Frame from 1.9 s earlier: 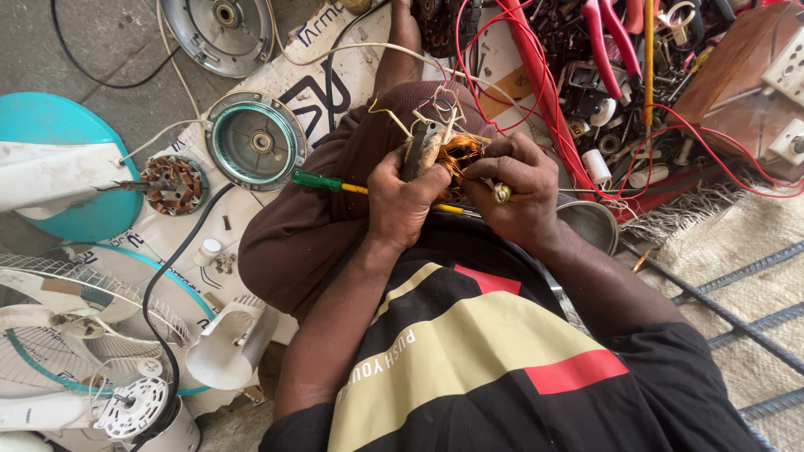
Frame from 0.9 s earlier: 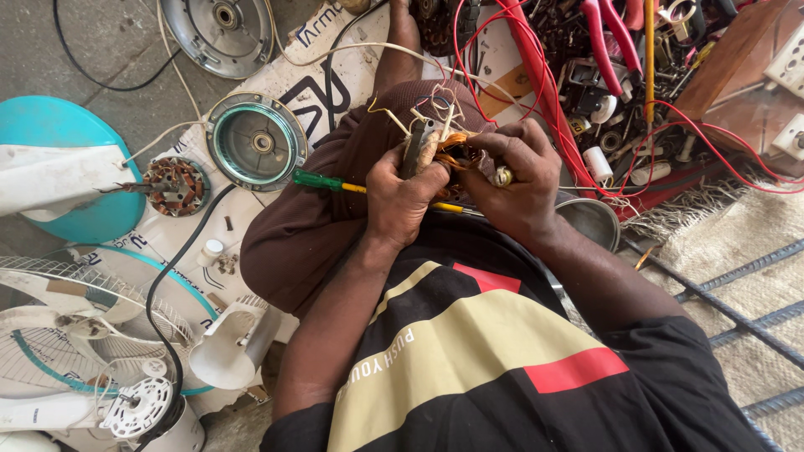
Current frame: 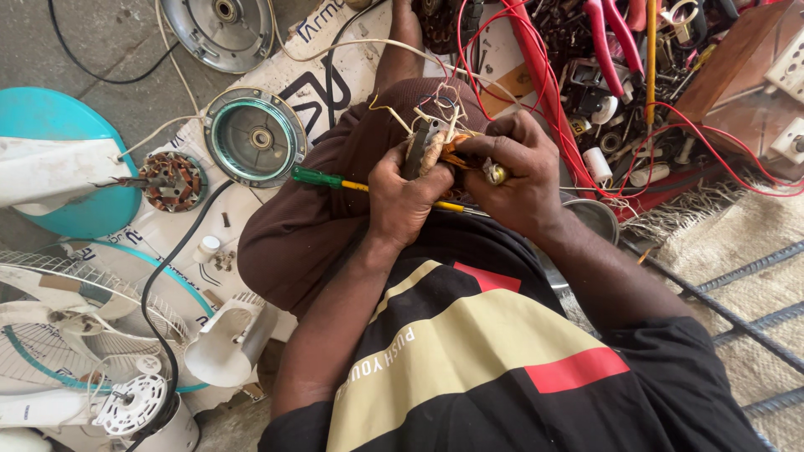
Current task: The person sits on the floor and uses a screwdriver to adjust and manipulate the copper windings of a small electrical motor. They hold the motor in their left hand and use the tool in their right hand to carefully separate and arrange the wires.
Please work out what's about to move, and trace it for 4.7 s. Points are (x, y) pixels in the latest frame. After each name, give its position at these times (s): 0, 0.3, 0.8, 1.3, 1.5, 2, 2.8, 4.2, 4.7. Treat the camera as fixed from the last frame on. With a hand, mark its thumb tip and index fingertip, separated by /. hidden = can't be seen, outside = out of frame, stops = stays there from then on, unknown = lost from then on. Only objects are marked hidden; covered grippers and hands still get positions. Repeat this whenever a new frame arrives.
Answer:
yellow-handled screwdriver: (494, 171) (496, 183) (504, 180) (495, 172) (501, 173) (496, 178) (496, 177) (496, 193) (499, 174)
right hand: (473, 170)/(464, 142) (472, 175)/(466, 158) (469, 173)/(477, 156) (479, 164)/(476, 150) (478, 164)/(477, 150) (472, 161)/(477, 150) (467, 165)/(471, 141) (464, 179)/(471, 170) (475, 162)/(478, 143)

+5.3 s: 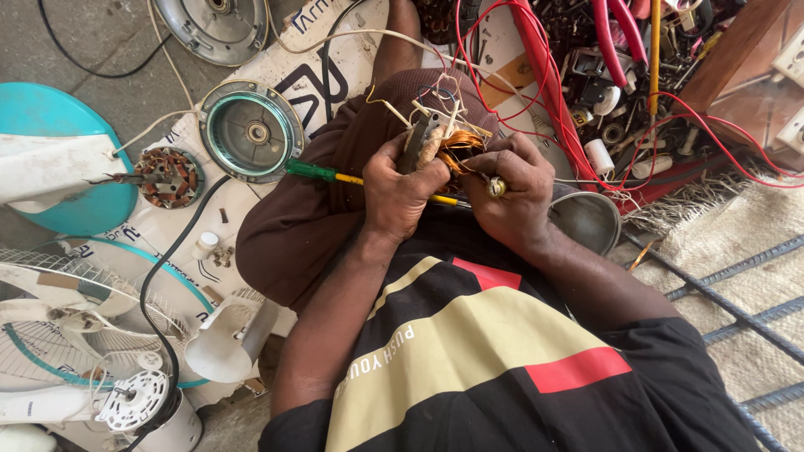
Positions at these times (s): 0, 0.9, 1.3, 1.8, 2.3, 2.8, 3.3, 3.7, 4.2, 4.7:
yellow-handled screwdriver: (494, 186) (497, 179) (495, 185) (495, 175) (490, 180) (496, 185) (533, 167) (528, 168) (546, 144) (557, 125)
right hand: (465, 172)/(470, 162) (468, 158)/(476, 150) (464, 172)/(470, 163) (466, 163)/(472, 142) (465, 161)/(466, 148) (464, 174)/(468, 152) (483, 203)/(488, 158) (474, 198)/(484, 153) (494, 148)/(499, 137) (519, 129)/(517, 127)

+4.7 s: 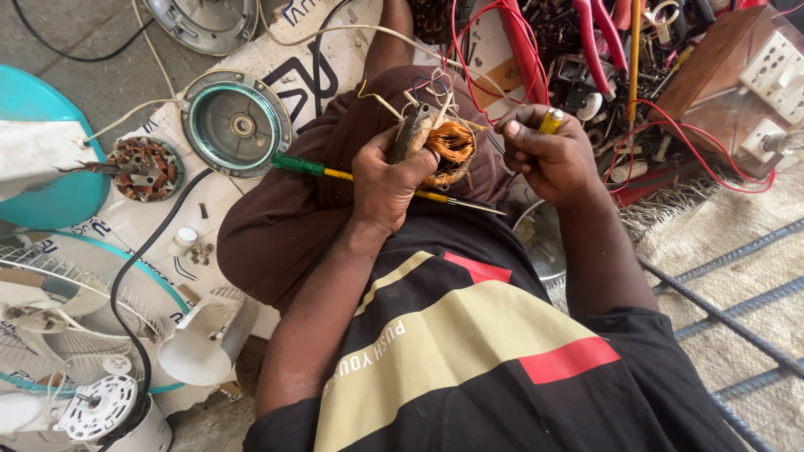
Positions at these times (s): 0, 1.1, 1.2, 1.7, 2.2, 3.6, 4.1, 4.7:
yellow-handled screwdriver: (548, 126) (539, 150) (535, 149) (515, 150) (555, 137) (508, 179) (498, 182) (504, 177)
right hand: (511, 128)/(509, 126) (502, 176)/(504, 172) (500, 174)/(503, 170) (483, 173)/(484, 170) (510, 162)/(510, 147) (476, 194)/(457, 157) (471, 198)/(446, 150) (480, 185)/(452, 141)

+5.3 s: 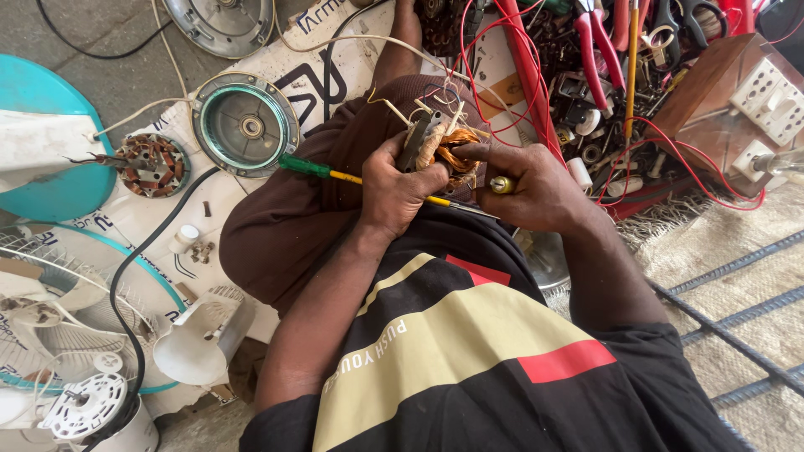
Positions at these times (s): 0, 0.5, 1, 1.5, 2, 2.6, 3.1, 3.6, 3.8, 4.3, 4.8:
yellow-handled screwdriver: (500, 185) (494, 97) (481, 76) (490, 110) (488, 101) (482, 120) (485, 98) (618, 98) (608, 27) (528, 142) (530, 115)
right hand: (483, 197)/(460, 157) (464, 108)/(474, 90) (446, 97)/(455, 79) (460, 133)/(462, 108) (465, 140)/(461, 105) (464, 151)/(469, 128) (467, 128)/(480, 111) (563, 127)/(551, 105) (525, 53)/(530, 25) (499, 167)/(495, 137) (494, 129)/(497, 124)

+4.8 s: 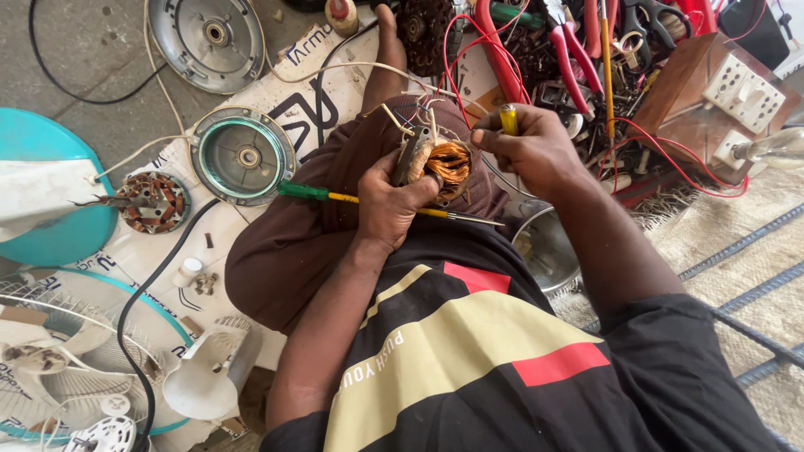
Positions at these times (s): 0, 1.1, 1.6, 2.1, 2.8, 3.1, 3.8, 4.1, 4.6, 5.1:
yellow-handled screwdriver: (509, 122) (526, 128) (513, 149) (520, 141) (520, 145) (523, 150) (513, 157) (512, 171) (514, 163) (520, 155)
right hand: (476, 138)/(479, 134) (511, 150)/(542, 112) (499, 165)/(521, 133) (505, 156)/(528, 127) (506, 160)/(530, 132) (505, 165)/(530, 141) (497, 170)/(515, 147) (497, 184)/(509, 167) (498, 178)/(513, 159) (502, 169)/(519, 149)

